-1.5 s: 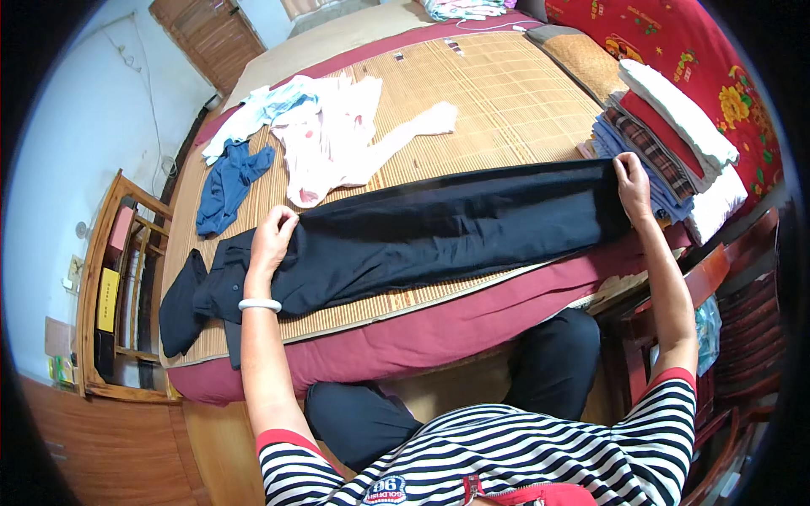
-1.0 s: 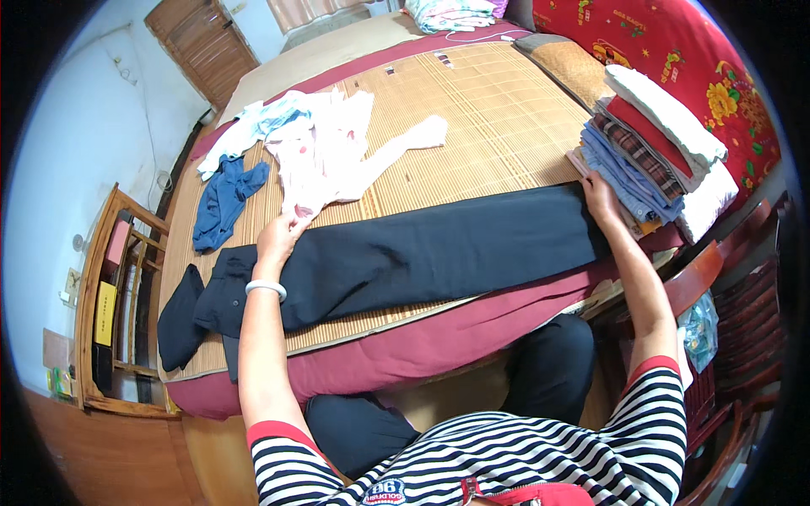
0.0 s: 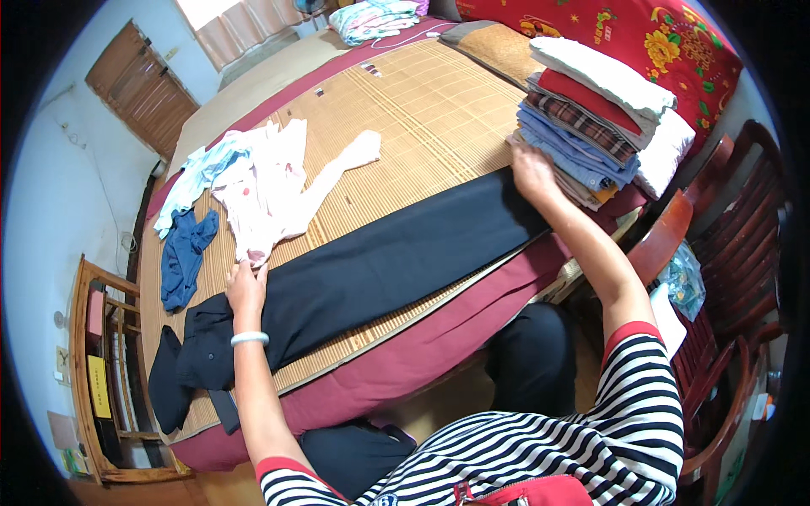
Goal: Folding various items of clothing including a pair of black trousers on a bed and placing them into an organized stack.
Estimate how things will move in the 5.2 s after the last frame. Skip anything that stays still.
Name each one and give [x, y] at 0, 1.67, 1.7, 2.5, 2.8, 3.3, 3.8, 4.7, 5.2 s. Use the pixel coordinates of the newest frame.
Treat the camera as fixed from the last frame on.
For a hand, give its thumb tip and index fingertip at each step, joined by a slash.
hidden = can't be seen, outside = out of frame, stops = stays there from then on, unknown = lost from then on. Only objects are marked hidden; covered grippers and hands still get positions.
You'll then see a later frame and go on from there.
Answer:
black trousers: [367, 271] [338, 296] [336, 298] [344, 291] [340, 289] [336, 296] [332, 299] [339, 281] [328, 288]
left hand: [264, 268]/[252, 269] [205, 394]/[195, 386] [206, 396]/[198, 388] [194, 331]/[190, 323] [191, 333]/[187, 324] [190, 331]/[185, 333] [232, 322]/[213, 309] [285, 293]/[255, 277] [204, 375]/[184, 388]
right hand: [518, 158]/[519, 153] [495, 188]/[496, 165] [495, 188]/[496, 165] [499, 190]/[499, 168] [497, 191]/[496, 168] [498, 191]/[498, 168] stops

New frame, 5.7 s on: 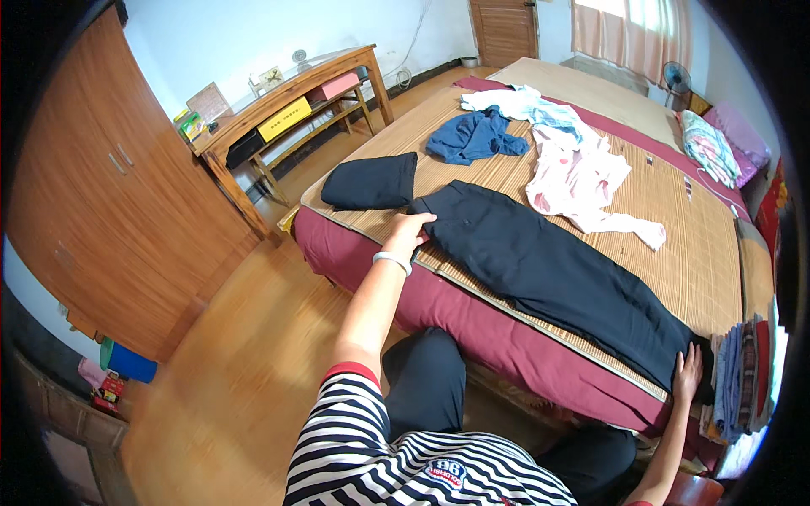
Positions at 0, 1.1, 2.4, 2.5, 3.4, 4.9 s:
black trousers: [563, 275] [596, 301] [623, 314] [627, 314] [594, 305] [577, 295]
left hand: [434, 217]/[427, 215] [546, 311]/[553, 287] [578, 345]/[600, 326] [578, 352]/[600, 331] [544, 280]/[521, 256] [486, 239]/[470, 238]
right hand: [682, 356]/[693, 345] [677, 355]/[690, 344] [569, 234]/[575, 237] [572, 238]/[578, 242] [542, 227]/[553, 225] [576, 302]/[593, 278]

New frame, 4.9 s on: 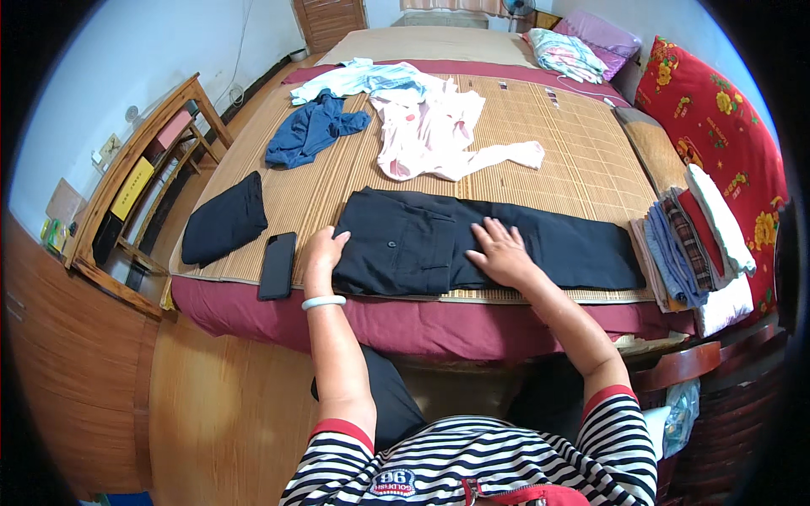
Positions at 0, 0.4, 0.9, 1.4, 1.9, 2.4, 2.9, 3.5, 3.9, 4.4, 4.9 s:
black trousers: [466, 248] [474, 246] [474, 246] [474, 246] [473, 241] [459, 232] [460, 229] [455, 234] [452, 234] [440, 232] [417, 236]
left hand: [348, 232]/[333, 238] [364, 226]/[349, 216] [408, 240]/[381, 212] [443, 257]/[418, 221] [441, 242]/[417, 209] [427, 233]/[404, 211] [463, 269]/[449, 242] [480, 290]/[475, 261] [480, 280]/[477, 260] [473, 283]/[472, 264] [511, 291]/[508, 242]
right hand: [468, 253]/[476, 223] [506, 250]/[518, 225] [543, 239]/[557, 219] [500, 255]/[506, 227] [608, 249]/[619, 243] [626, 247]/[641, 251] [623, 241]/[625, 244] [591, 224]/[605, 199] [501, 252]/[489, 231] [505, 243]/[503, 239] [513, 264]/[506, 248]

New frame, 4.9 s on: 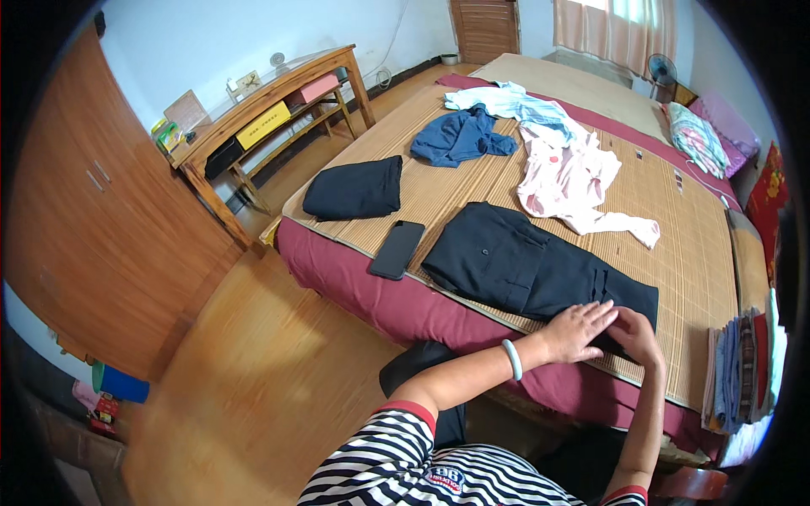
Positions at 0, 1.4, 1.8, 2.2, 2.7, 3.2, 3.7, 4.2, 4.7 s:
left hand: [598, 354]/[613, 309] [581, 372]/[600, 338] [576, 362]/[595, 331] [567, 343]/[578, 313] [569, 346]/[580, 321] [567, 345]/[577, 322] [571, 345]/[584, 321] [562, 340]/[569, 322] [568, 296]/[571, 286]
right hand: [609, 331]/[609, 314] [633, 303]/[648, 291] [635, 313]/[646, 302] [590, 330]/[605, 308] [607, 325]/[611, 321] [583, 341]/[595, 325] [638, 287]/[638, 291] [569, 282]/[569, 273] [572, 278]/[574, 263]

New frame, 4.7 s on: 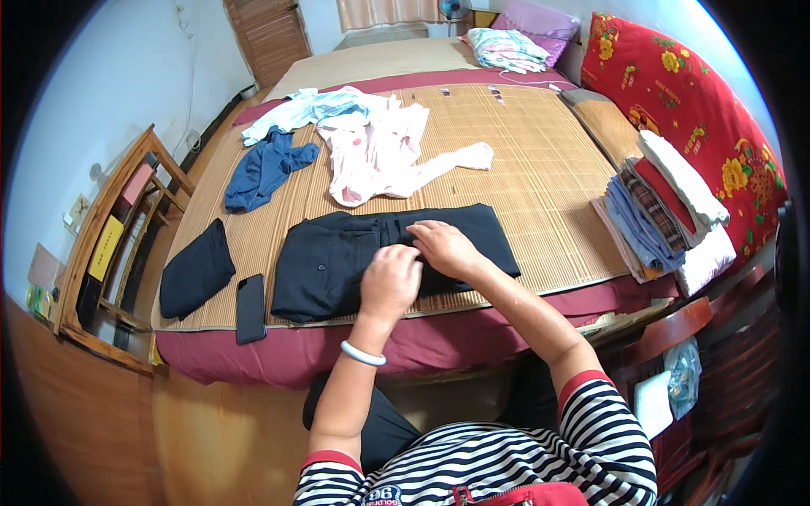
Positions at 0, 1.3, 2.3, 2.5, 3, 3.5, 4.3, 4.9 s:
black trousers: [390, 244] [400, 253] [400, 253] [400, 253] [400, 253] [397, 254] [450, 248] [446, 247]
left hand: [418, 264]/[415, 253] [436, 293]/[428, 263] [438, 294]/[430, 264] [435, 294]/[426, 263] [438, 292]/[429, 262] [440, 293]/[430, 265] [500, 315]/[499, 283] [453, 299]/[445, 268]
right hand: [416, 244]/[412, 229] [692, 357]/[683, 375] [700, 398]/[689, 393] [697, 413]/[700, 404] [690, 370]/[670, 383] [496, 239]/[512, 234] [550, 193]/[545, 195] [530, 190]/[524, 180]

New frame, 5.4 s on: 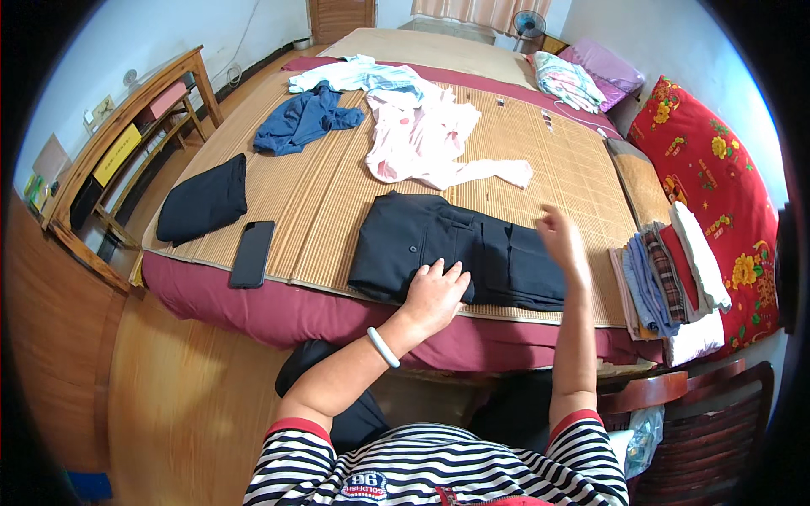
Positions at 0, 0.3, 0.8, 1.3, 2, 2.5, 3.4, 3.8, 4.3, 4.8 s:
black trousers: [468, 253] [461, 255] [452, 250] [467, 256] [459, 254] [455, 249] [460, 252] [451, 247] [438, 241] [431, 235]
left hand: [459, 303]/[466, 273] [461, 306]/[469, 274] [465, 298]/[474, 275] [433, 238]/[429, 227] [367, 261]/[367, 236] [359, 248]/[359, 241] [360, 242]/[351, 233] [346, 245]/[348, 235] [358, 234]/[332, 234] [382, 214]/[372, 209]
right hand: [538, 222]/[543, 207] [427, 210]/[436, 208] [416, 191]/[427, 186] [430, 199]/[443, 202] [406, 179]/[416, 180] [416, 175]/[426, 178] [473, 226]/[474, 235] [459, 210]/[464, 199] [432, 128]/[431, 131] [416, 135]/[421, 135]

